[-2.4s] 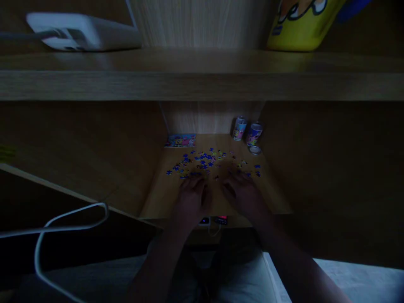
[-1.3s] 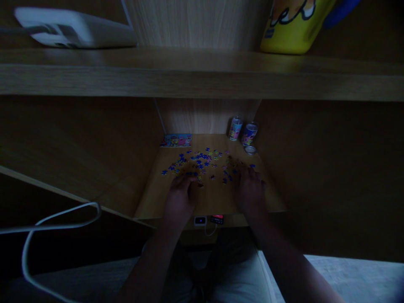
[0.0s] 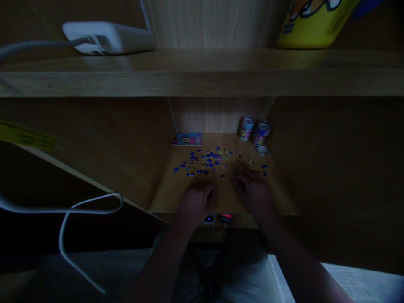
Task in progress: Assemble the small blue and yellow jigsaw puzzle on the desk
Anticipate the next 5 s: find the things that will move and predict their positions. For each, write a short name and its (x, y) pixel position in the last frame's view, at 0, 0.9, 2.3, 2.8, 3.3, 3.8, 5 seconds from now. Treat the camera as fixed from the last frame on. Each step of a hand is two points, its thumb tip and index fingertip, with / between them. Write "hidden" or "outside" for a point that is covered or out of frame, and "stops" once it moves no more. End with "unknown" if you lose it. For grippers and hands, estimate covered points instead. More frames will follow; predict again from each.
left hand: (214, 191)/(215, 195) (181, 161)/(185, 158) (197, 178)/(193, 176) (193, 173)/(190, 175) (179, 161)/(180, 160) (175, 164)/(181, 162) (185, 160)/(184, 154)
right hand: (235, 181)/(236, 183) (235, 181)/(235, 182) (236, 181)/(236, 183) (236, 180)/(235, 182) (236, 180)/(234, 180) (236, 181)/(234, 180) (244, 208)/(241, 199)

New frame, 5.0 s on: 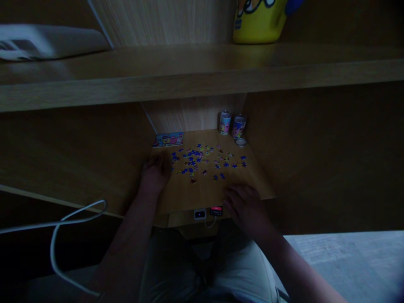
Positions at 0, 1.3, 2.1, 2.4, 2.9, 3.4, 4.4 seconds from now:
left hand: (166, 163)/(165, 157) (157, 164)/(161, 160) (146, 162)/(151, 159) (161, 165)/(165, 165) (172, 169)/(173, 170) (172, 169)/(173, 170) (220, 153)/(222, 154)
right hand: (226, 201)/(223, 193) (216, 183)/(215, 180) stops

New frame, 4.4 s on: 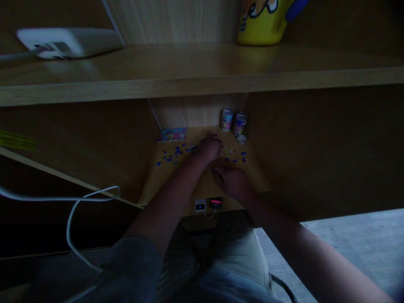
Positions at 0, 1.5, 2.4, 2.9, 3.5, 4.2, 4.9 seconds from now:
left hand: (222, 148)/(224, 149) (205, 173)/(209, 174) (209, 172)/(211, 174) (210, 176)/(214, 178) (201, 191)/(200, 195) (187, 178)/(188, 177) (187, 177)/(188, 177)

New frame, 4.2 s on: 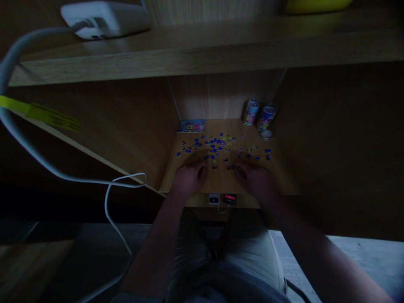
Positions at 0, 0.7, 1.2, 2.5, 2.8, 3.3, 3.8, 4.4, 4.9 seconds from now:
left hand: (204, 170)/(205, 169) (204, 169)/(205, 169) (204, 169)/(204, 169) (203, 163)/(194, 151) (201, 162)/(191, 152) (204, 162)/(194, 150) (204, 156)/(203, 149) (208, 137)/(209, 136) (226, 165)/(230, 170)

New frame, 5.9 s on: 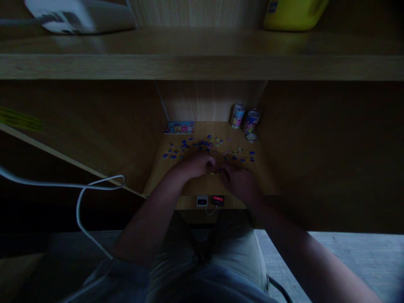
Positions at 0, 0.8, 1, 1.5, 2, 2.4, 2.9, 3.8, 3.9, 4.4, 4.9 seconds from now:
left hand: (211, 169)/(215, 173) (211, 171)/(215, 176) (212, 178)/(217, 180) (221, 193)/(221, 179) (216, 194)/(218, 180) (215, 191)/(219, 180) (216, 195)/(219, 180) stops
right hand: (222, 172)/(223, 172) (222, 172)/(224, 172) (221, 173)/(224, 174) (220, 174)/(226, 177) stops

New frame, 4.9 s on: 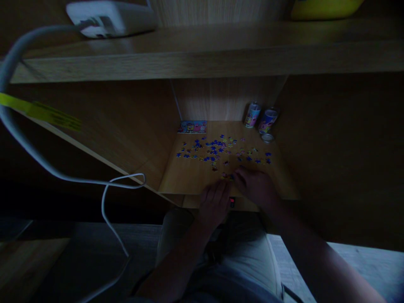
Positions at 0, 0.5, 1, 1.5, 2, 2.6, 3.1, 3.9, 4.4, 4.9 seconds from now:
right hand: (235, 175)/(237, 179) (235, 175)/(237, 178) (235, 176)/(237, 179) (235, 175)/(237, 179) (235, 175)/(237, 179) (235, 175)/(236, 178) (263, 170)/(270, 157) (266, 174)/(280, 160) (266, 172)/(267, 164) (264, 172)/(268, 158)

